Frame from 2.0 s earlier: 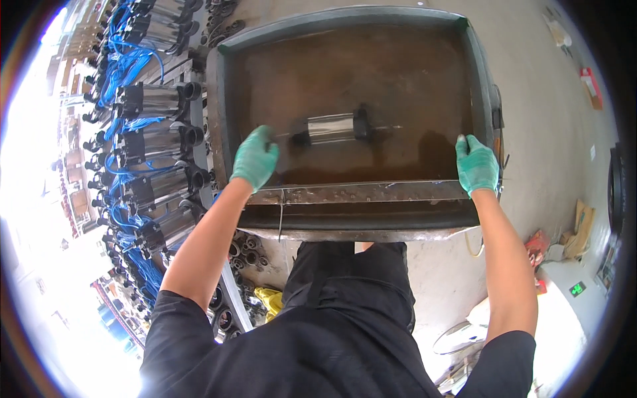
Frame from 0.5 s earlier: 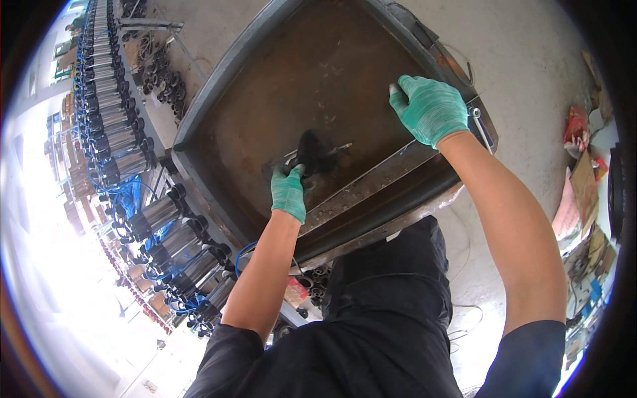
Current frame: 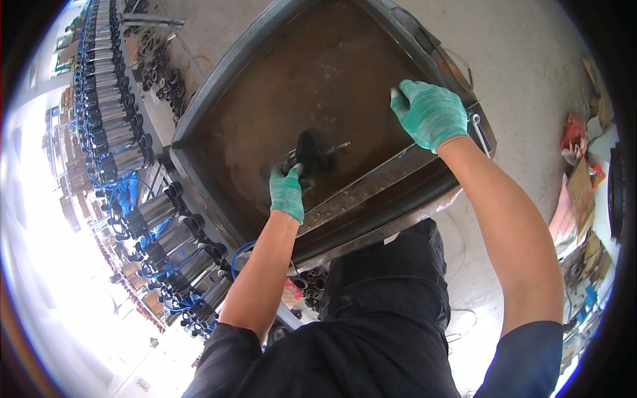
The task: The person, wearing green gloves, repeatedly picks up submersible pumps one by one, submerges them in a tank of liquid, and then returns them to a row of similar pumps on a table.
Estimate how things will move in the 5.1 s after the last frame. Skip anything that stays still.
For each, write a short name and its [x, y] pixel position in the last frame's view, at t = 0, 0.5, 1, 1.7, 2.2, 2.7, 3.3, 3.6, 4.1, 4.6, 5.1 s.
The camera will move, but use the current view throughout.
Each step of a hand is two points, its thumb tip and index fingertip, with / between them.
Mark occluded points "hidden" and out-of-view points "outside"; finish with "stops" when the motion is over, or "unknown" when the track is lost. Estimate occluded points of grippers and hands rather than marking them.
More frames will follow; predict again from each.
black power socket connector: hidden hidden hidden hidden [265, 354] [277, 385] [273, 380] [262, 370] [265, 375] [272, 375] [274, 372]
coiled blue cable with plug: hidden [237, 302] [237, 302] [237, 302] [237, 302] [246, 258] [224, 317] [229, 331] [233, 334] [236, 328] [239, 327]
left hand: [299, 163]/[293, 163] [296, 178]/[295, 172] [301, 325]/[300, 319] [273, 360]/[274, 360] [268, 354]/[263, 351] [272, 386]/[276, 379] [270, 382]/[271, 377] [262, 369]/[258, 368] [264, 378]/[262, 371] [267, 378]/[272, 370] [270, 375]/[276, 367]
right hand: [399, 89]/[410, 97] [400, 85]/[411, 83] [402, 66]/[406, 59] [315, 238]/[321, 231] [252, 318]/[252, 313] [228, 304]/[227, 301] [215, 354]/[215, 349] [243, 366]/[243, 363] [256, 368]/[254, 372] [265, 367]/[262, 367] [269, 372]/[265, 368]

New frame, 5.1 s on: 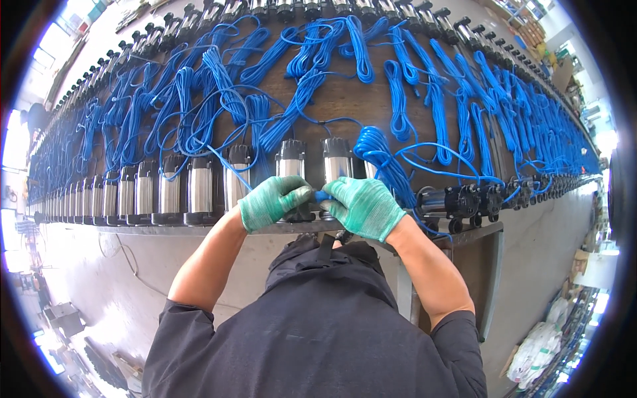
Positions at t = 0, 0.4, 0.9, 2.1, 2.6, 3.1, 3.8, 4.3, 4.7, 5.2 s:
steel submersible pump with black ends: hidden hidden [470, 306] [445, 291] [446, 292] [448, 291] [448, 293] [448, 292] [446, 280] [449, 293]
black power socket connector: [308, 196] [290, 188] [294, 161] [297, 153] [297, 152] [296, 152] [297, 152] [294, 153] [279, 143] [288, 139]
coiled blue cable with plug: [386, 167] [380, 161] [390, 154] stops
left hand: [312, 194]/[310, 198] [296, 186]/[301, 189] [307, 174]/[306, 163] [306, 162]/[299, 156] [307, 163]/[301, 156] [308, 162]/[300, 155] [307, 161]/[299, 155] [305, 160]/[297, 154] [295, 148]/[289, 139] [300, 145]/[291, 137]
right hand: [328, 205]/[333, 195] [310, 201]/[313, 193] [392, 236]/[399, 223] [431, 305]/[430, 303] [433, 303]/[431, 301] [434, 302]/[431, 300] [433, 303]/[431, 301] [434, 302]/[431, 300] [431, 291]/[430, 290] [434, 299]/[433, 297]

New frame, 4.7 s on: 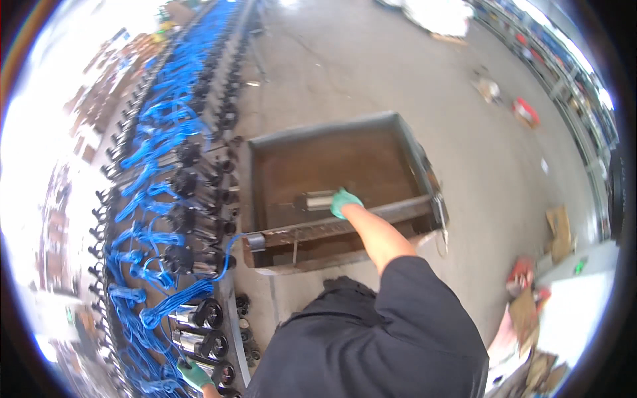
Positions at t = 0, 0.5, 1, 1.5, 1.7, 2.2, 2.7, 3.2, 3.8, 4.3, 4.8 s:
steel submersible pump with black ends: [320, 201] [330, 200] [329, 199] [329, 200] [329, 200] [330, 200] [334, 197] [337, 198] [346, 195] [325, 199] [349, 187]
black power socket connector: [184, 362] [182, 356] [185, 356] [186, 357] [185, 356] [185, 354] [184, 340] [185, 343] hidden hidden hidden
left hand: [187, 353]/[183, 354] [186, 350]/[183, 352] [187, 351]/[186, 352] [189, 352]/[186, 353] [190, 350]/[187, 352] [185, 351]/[187, 351] [185, 337]/[190, 338] [185, 339]/[188, 341] [113, 353]/[108, 351] [226, 315]/[227, 304] [335, 189]/[332, 192]
right hand: [344, 208]/[344, 207] [349, 207]/[349, 206] [352, 209]/[353, 208] [351, 207]/[352, 207] [352, 207]/[353, 208] [353, 206]/[353, 206] [358, 195]/[359, 190] [362, 194]/[361, 186] [370, 194]/[368, 185] [353, 200]/[354, 192] [339, 209]/[343, 203]

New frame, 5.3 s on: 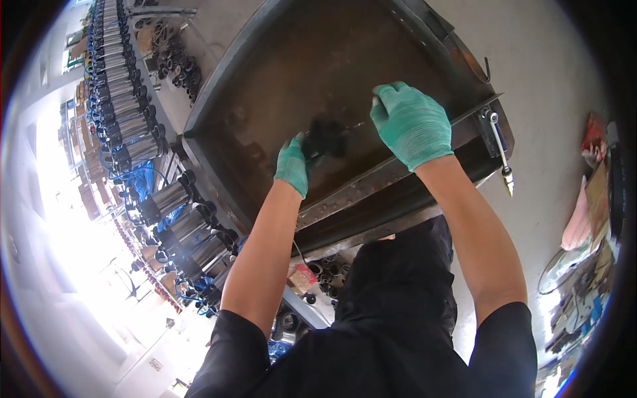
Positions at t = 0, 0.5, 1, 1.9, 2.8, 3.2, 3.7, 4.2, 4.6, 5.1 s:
steel submersible pump with black ends: [311, 145] [305, 153] [305, 154] [305, 153] [308, 151] [308, 151] [308, 153] [306, 153] [264, 173] [251, 260]
left hand: [300, 134]/[310, 135] [286, 153]/[296, 149] [293, 155]/[297, 152] [304, 156]/[301, 155] [309, 158]/[303, 155] [309, 155]/[303, 155] [312, 155]/[304, 152] [304, 155]/[296, 153] [267, 180]/[260, 184] [271, 266]/[264, 266]
right hand: [383, 101]/[385, 95] [381, 101]/[388, 98] [384, 100]/[389, 96] [382, 99]/[390, 99] [383, 100]/[391, 100] [383, 100]/[389, 98] [383, 98]/[391, 97] [382, 96]/[388, 93] [335, 161]/[332, 138] [332, 222]/[324, 207]

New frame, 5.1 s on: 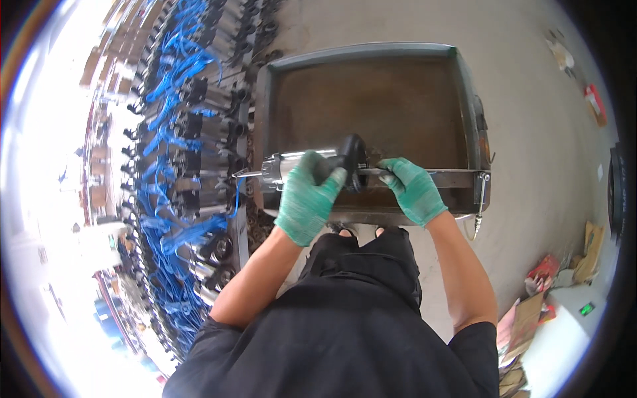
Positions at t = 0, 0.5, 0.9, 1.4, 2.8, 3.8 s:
steel submersible pump with black ends: [311, 167] [338, 204] [347, 203] [356, 197] [354, 197] [361, 198]
left hand: [340, 173]/[333, 171] [379, 216]/[372, 203] [277, 212]/[276, 198] [285, 184]/[287, 194] [284, 202]/[288, 194] [278, 191]/[285, 196]
right hand: [385, 176]/[383, 165] [403, 209]/[401, 203] [411, 211]/[412, 202] [420, 205]/[422, 200] [414, 208]/[413, 204] [422, 208]/[420, 201]

